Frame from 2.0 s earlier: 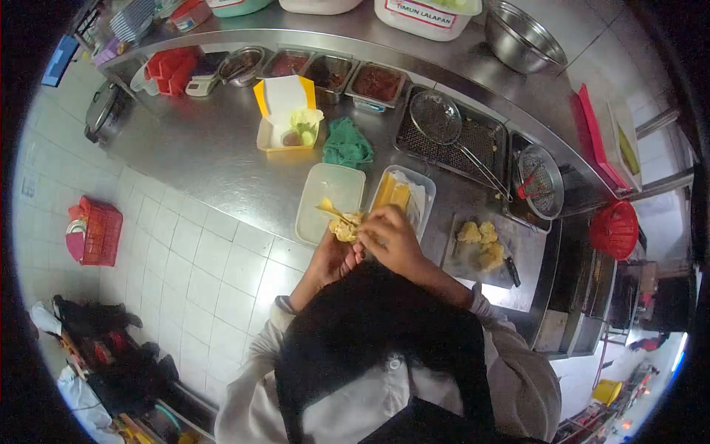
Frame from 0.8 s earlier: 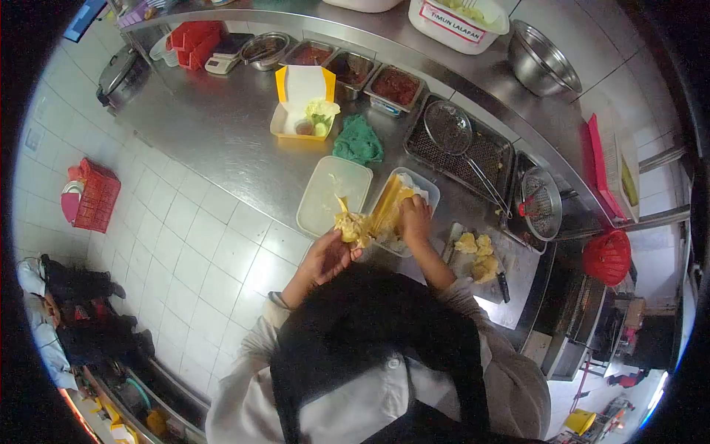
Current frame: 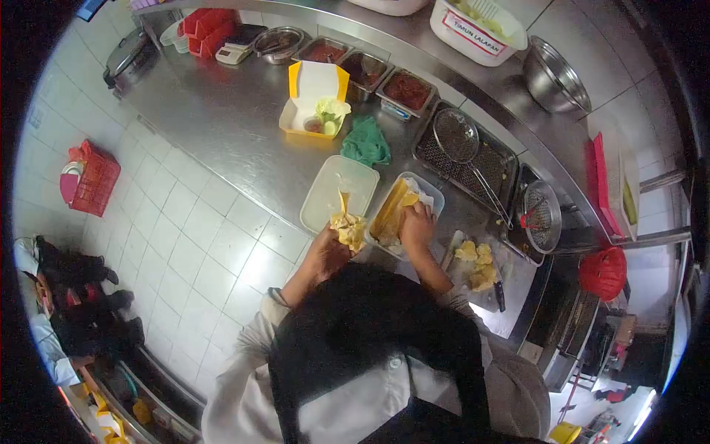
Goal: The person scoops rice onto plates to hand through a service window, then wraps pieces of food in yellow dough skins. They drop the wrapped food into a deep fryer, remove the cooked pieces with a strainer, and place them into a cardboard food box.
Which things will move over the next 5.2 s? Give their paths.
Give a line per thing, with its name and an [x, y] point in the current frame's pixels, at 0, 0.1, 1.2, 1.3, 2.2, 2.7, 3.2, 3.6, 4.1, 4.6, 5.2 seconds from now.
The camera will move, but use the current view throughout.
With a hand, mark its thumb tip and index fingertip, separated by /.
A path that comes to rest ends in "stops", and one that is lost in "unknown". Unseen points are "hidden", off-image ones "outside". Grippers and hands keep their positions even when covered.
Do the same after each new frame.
yellow chicken piece: [348, 231] [345, 231] [352, 209] [355, 208] [348, 189] [350, 187] [349, 198] [373, 200] [386, 204] [388, 206] [385, 212]
yellow dough skin strip: [404, 204] [404, 204] [409, 221] [410, 220] [414, 213] [411, 218] [408, 221] [401, 215] [410, 216] [410, 214] [405, 213]
left hand: [334, 227]/[352, 217] [331, 230]/[347, 217] [344, 202]/[357, 197] [347, 201]/[360, 196] [340, 180]/[355, 180] [341, 178]/[356, 179] [339, 187]/[354, 189] [364, 189]/[383, 195] [377, 192]/[398, 199] [378, 199]/[397, 201] [375, 204]/[396, 208]
right hand: [402, 215]/[406, 211] [406, 212]/[408, 210] [422, 231]/[427, 221] [421, 229]/[425, 222] [421, 210]/[427, 205] [418, 218]/[426, 210] [415, 229]/[427, 220] [412, 222]/[412, 211] [411, 229]/[413, 220] stops

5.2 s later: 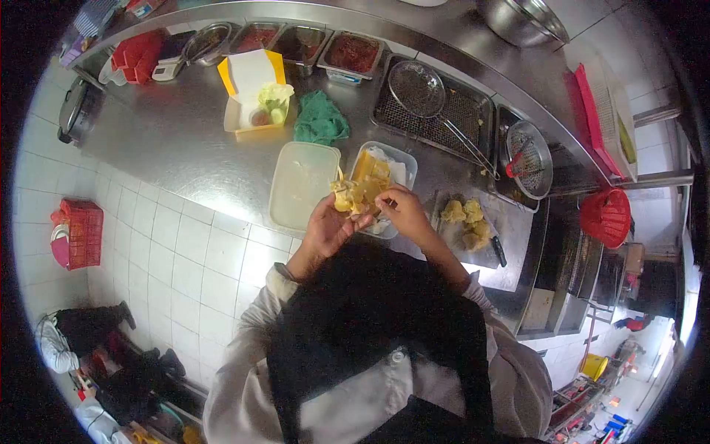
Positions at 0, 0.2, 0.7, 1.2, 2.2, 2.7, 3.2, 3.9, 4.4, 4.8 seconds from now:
yellow chicken piece: [347, 198] [347, 197] [345, 199] [351, 207] [334, 208] [349, 210] [339, 212] [385, 254] [443, 333] [470, 367]
yellow dough skin strip: [372, 191] [371, 191] [369, 188] [375, 194] [440, 151] [386, 187] [376, 188] [391, 241] [443, 316] [473, 358]
left hand: [333, 193]/[358, 190] [332, 194]/[357, 191] [330, 196]/[352, 191] [336, 202]/[352, 202] [328, 216]/[337, 196] [337, 205]/[352, 194] [325, 200]/[344, 201] [383, 247]/[393, 250] [448, 321]/[452, 326] [474, 355]/[473, 363]
right hand: [380, 203]/[380, 200] [379, 202]/[381, 198] [374, 205]/[373, 198] [381, 192]/[382, 190] [448, 146]/[446, 141] [405, 196]/[404, 182] [385, 184]/[381, 179] [392, 240]/[397, 233] [454, 335]/[451, 325] [476, 379]/[476, 373]

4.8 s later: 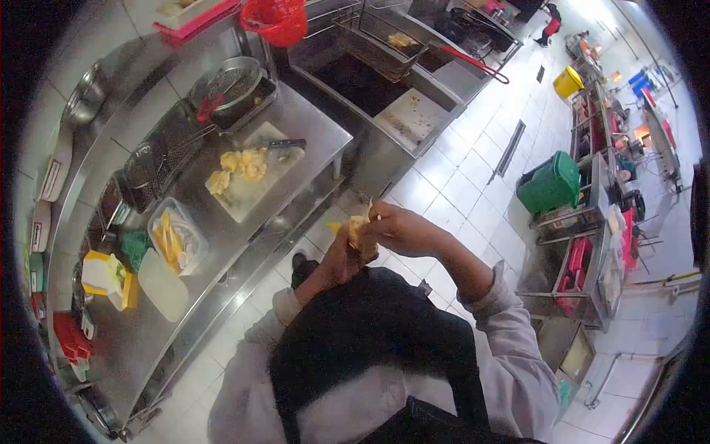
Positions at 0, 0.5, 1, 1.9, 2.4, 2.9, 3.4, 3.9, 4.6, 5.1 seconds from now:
yellow chicken piece: [359, 235] [388, 180] [416, 138] [457, 105] [459, 94] [411, 71] hidden hidden hidden hidden
yellow dough skin strip: [346, 226] [400, 163] [405, 135] [446, 102] [450, 89] [406, 69] hidden hidden hidden hidden
yellow dough skin strip: hidden hidden hidden hidden hidden hidden hidden hidden [163, 255] [215, 153]
left hand: [349, 223]/[369, 227] [374, 165]/[398, 174] [406, 144]/[421, 146] [443, 107]/[446, 107] [458, 98]/[453, 98] [419, 120]/[416, 121] [363, 175]/[356, 177] [214, 225]/[205, 228] [261, 278]/[257, 277] [244, 204]/[223, 202]
right hand: [375, 237]/[367, 232] [413, 188]/[409, 182] [427, 140]/[426, 135] [476, 105]/[468, 93] [466, 98]/[457, 87] [415, 72]/[412, 60] [445, 45]/[444, 41] [381, 93]/[374, 88] [160, 243]/[155, 245] [223, 151]/[222, 148]

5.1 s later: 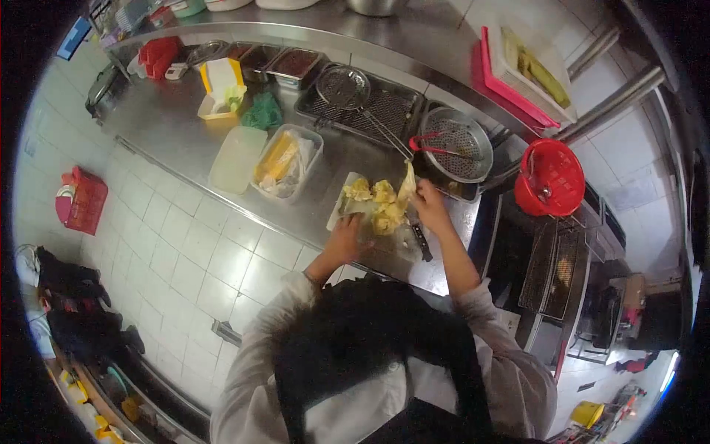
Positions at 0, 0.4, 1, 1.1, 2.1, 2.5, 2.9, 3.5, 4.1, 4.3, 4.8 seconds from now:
yellow chicken piece: [384, 222] [390, 223] [377, 217] [372, 217] [358, 227] [335, 220] [296, 213] [233, 229] [253, 217] [288, 231] [367, 271]
yellow dough skin strip: [407, 185] [424, 214] [400, 207] [393, 208] [339, 218] [320, 213] [281, 212] [245, 244] [253, 244] hidden hidden
yellow dough skin strip: hidden hidden hidden hidden hidden hidden hidden [261, 176] [245, 179] [273, 230] [351, 256]
left hand: [368, 239]/[362, 215] [384, 235]/[382, 217] [360, 216]/[375, 213] [356, 216]/[372, 215] [356, 219]/[366, 222] [327, 214]/[345, 213] [281, 217]/[300, 207] [218, 232]/[233, 221] [242, 216]/[263, 210] [285, 212]/[302, 213] [363, 256]/[380, 261]
right hand: [412, 194]/[415, 191] [432, 220]/[432, 218] [407, 208]/[403, 206] [401, 210]/[397, 203] [361, 216]/[360, 210] [366, 224]/[363, 219] [336, 206]/[330, 202] [264, 177]/[261, 171] [256, 177]/[258, 172] [289, 212]/[284, 206] [374, 265]/[376, 258]

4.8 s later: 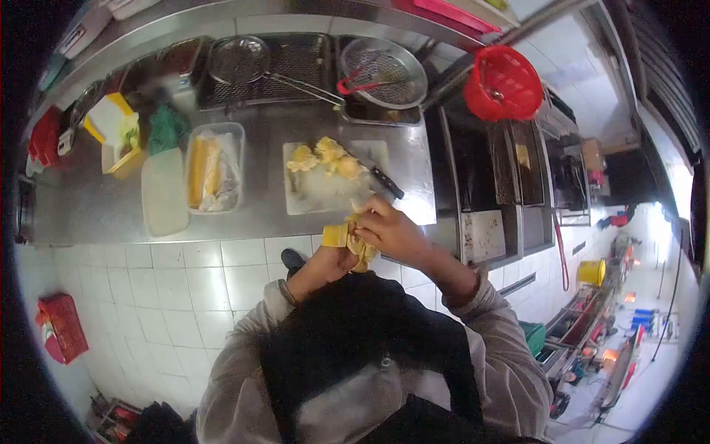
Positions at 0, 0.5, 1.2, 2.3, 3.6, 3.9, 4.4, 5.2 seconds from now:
yellow chicken piece: [361, 242] [473, 274] [509, 271] [522, 196] hidden hidden hidden hidden
yellow dough skin strip: [336, 235] [467, 256] [511, 261] [522, 191] hidden hidden hidden hidden
long-handled wire strainer: [238, 61] [238, 61] [238, 61] [238, 61] [238, 61] [238, 61] [226, 59] [263, 81]
left hand: [348, 229]/[366, 224] [463, 263]/[473, 266] [504, 271]/[507, 275] [516, 254]/[517, 249] [349, 375]/[349, 358] [306, 388]/[301, 371] [226, 200]/[225, 193] [301, 302]/[300, 288]
right hand: [366, 234]/[364, 226] [494, 286]/[493, 279] [513, 285]/[516, 276] [521, 199]/[526, 189] [448, 243]/[428, 222] [302, 140]/[300, 113] [276, 104]/[278, 98] [350, 183]/[343, 160]

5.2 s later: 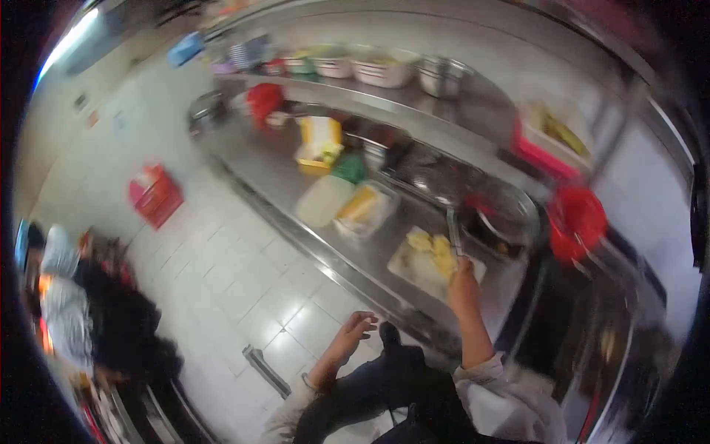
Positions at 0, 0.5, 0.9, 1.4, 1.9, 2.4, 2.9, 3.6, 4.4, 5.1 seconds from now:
long-handled wire strainer: [438, 180] [645, 385] [626, 404] [602, 352] [613, 361] [605, 369] [614, 356] [621, 372] [610, 355] [480, 209]
golden fried food pieces: [611, 348] [611, 348] [611, 348] [611, 348] [611, 348] [611, 348] [607, 348] [613, 356] [603, 322] [484, 195]
left hand: [367, 320]/[373, 316] [440, 395]/[442, 393] [478, 411]/[478, 404] outside/[482, 434] outside/[490, 434] [508, 442]/[503, 433] outside outside [367, 438]/[371, 429] [321, 360]/[329, 354]
right hand: [456, 274]/[460, 258] outside [589, 435]/[589, 432] [582, 374]/[582, 375] [592, 398]/[590, 396] [585, 387]/[587, 387] [592, 376]/[591, 378] [600, 408]/[598, 404] [614, 391]/[609, 387] [530, 281]/[514, 274]

